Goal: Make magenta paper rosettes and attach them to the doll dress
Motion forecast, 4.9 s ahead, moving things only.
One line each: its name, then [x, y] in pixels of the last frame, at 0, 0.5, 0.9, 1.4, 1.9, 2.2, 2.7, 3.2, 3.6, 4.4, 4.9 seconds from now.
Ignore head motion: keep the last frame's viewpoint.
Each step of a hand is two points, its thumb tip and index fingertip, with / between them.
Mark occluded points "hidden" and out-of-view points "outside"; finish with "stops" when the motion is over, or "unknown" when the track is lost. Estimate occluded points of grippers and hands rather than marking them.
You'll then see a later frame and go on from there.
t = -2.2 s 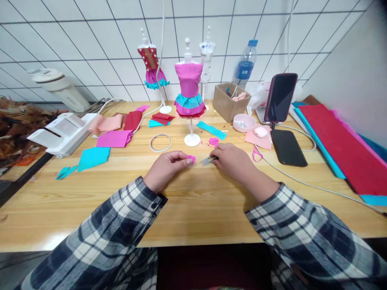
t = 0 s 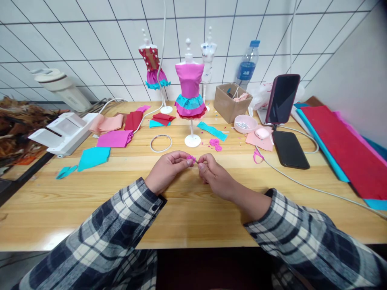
small metal thread snips: [197, 162] [197, 162] [199, 162] [199, 165] [199, 166] [200, 165] [210, 161] [199, 167] [199, 168] [207, 165] [208, 165]
small round magenta paper cutout: [191, 160] [191, 160] [191, 160] [194, 165] [194, 167] [194, 167] [196, 170] [194, 167] [194, 168] [195, 168] [198, 169]
left hand: [194, 162]/[192, 160] [194, 162]/[193, 161] [195, 163]/[193, 161] [198, 168]/[196, 167] [198, 170]/[196, 168] [198, 171]/[195, 168] [202, 173]/[199, 171] [200, 171]/[196, 171] [201, 172]/[196, 172] [201, 174]/[198, 171] [201, 174]/[201, 171]
right hand: [199, 164]/[199, 166] [200, 165]/[200, 167] [202, 164]/[203, 167] [201, 167]/[203, 168] [202, 169]/[204, 169] [204, 167]/[204, 169] [201, 164]/[203, 170] [201, 165]/[208, 175] [200, 166]/[208, 176] [195, 172]/[203, 173] [201, 170]/[204, 172]

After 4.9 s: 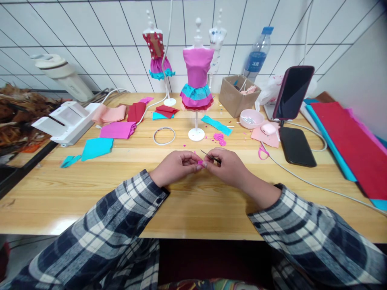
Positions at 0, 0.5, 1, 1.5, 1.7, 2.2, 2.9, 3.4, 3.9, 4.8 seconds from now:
small metal thread snips: [212, 159] [216, 151] [218, 149] [220, 147] [215, 154] [218, 148] [201, 156] stops
small round magenta paper cutout: [201, 163] [203, 159] [204, 156] [201, 158] [202, 163] [199, 154] stops
left hand: [205, 167]/[204, 165] [204, 163]/[202, 164] [204, 161]/[202, 158] [202, 162]/[200, 162] [204, 166]/[200, 168] [205, 159]/[202, 157] [201, 159]/[199, 159] stops
right hand: [205, 164]/[207, 166] [205, 158]/[208, 161] [204, 157]/[207, 158] [204, 155]/[205, 149] [204, 163]/[205, 162] [201, 155]/[205, 156] [202, 159]/[207, 171] stops

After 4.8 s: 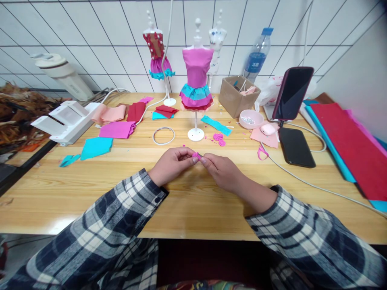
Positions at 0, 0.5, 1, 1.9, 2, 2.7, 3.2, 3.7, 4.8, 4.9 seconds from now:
small metal thread snips: [201, 157] [202, 157] [202, 161] [203, 155] [203, 154] [212, 156] [212, 154] [220, 147] [239, 163] [234, 166]
small round magenta paper cutout: [196, 155] [197, 158] [197, 161] [197, 160] [197, 160] [199, 162] [199, 159] [206, 152] [219, 143] [219, 143]
left hand: [202, 160]/[199, 161] [201, 161]/[200, 163] [203, 164]/[200, 165] [203, 163]/[200, 165] [202, 163]/[200, 165] [203, 166]/[202, 166] [204, 164]/[201, 163] [200, 163]/[199, 164] [161, 142]/[162, 139] [153, 139]/[152, 131]
right hand: [201, 160]/[207, 170] [203, 160]/[209, 171] [202, 162]/[209, 173] [204, 157]/[208, 169] [203, 157]/[208, 167] [202, 162]/[205, 165] [203, 159]/[203, 161] [208, 152]/[209, 155] [233, 161]/[228, 158] [230, 166]/[224, 162]

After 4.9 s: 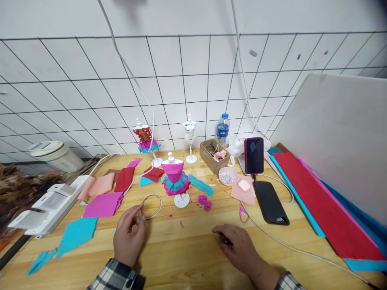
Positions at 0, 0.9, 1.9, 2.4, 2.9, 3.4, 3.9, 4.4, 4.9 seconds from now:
small metal thread snips: [224, 238] [233, 227] [231, 223] [230, 224] [231, 222] [199, 227] [205, 235] [214, 221] [209, 223]
magenta paper strip: [135, 163] [135, 163] [134, 164] [132, 165] [113, 159] [181, 230] [189, 252] [195, 244] [190, 242]
left hand: [144, 219]/[144, 209] [109, 216]/[111, 203] [133, 167]/[134, 167] [133, 168]/[130, 165] [110, 163]/[109, 161] [171, 230]/[168, 230] [176, 269]/[182, 217] [177, 257]/[178, 232] [190, 252]/[185, 261]
right hand: [220, 239]/[214, 234] [224, 228]/[223, 222] [224, 221]/[221, 221] [221, 221]/[220, 222] [224, 218]/[222, 222] [184, 235]/[185, 224] [195, 246]/[199, 245] [203, 229]/[206, 228] [200, 227]/[201, 225]

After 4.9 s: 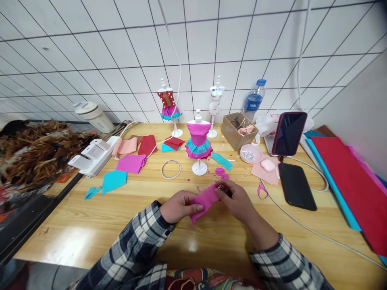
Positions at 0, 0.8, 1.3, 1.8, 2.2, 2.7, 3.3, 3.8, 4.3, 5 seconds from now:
small metal thread snips: [224, 189] [207, 198] [208, 199] [207, 198] [208, 198] [208, 198] [209, 199] hidden hidden hidden
magenta paper strip: [204, 201] [199, 194] [201, 196] [202, 195] [201, 195] [201, 195] [203, 196] stops
left hand: [205, 208]/[199, 214] [202, 197]/[202, 190] [203, 201]/[206, 191] [204, 202]/[206, 191] [204, 202]/[206, 190] [203, 201]/[205, 189] [204, 204]/[208, 191] [206, 206]/[209, 194] [206, 206]/[210, 194] [204, 202]/[207, 191]
right hand: [216, 191]/[216, 190] [211, 197]/[211, 208] [210, 199]/[212, 209] [209, 199]/[210, 209] [210, 198]/[211, 208] [211, 198]/[213, 208] [209, 199]/[209, 208] [207, 201]/[205, 208] [207, 200]/[204, 205] [208, 200]/[206, 207]

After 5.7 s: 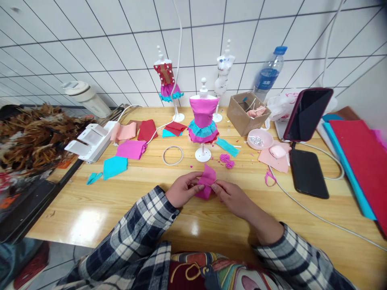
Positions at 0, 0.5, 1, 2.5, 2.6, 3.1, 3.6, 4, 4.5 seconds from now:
left hand: [206, 187]/[208, 176] [206, 188]/[208, 177] [207, 189]/[209, 177] [208, 190]/[211, 178] [208, 190]/[210, 178] [210, 193]/[215, 181] [208, 194]/[212, 177] [207, 193]/[211, 178] [206, 189]/[210, 174]
right hand: [212, 185]/[213, 195] [211, 186]/[214, 197] [212, 186]/[212, 196] [209, 187]/[211, 195] [210, 187]/[211, 195] [208, 191]/[208, 195] [210, 189]/[210, 196] [209, 190]/[207, 190] [212, 187]/[215, 198]

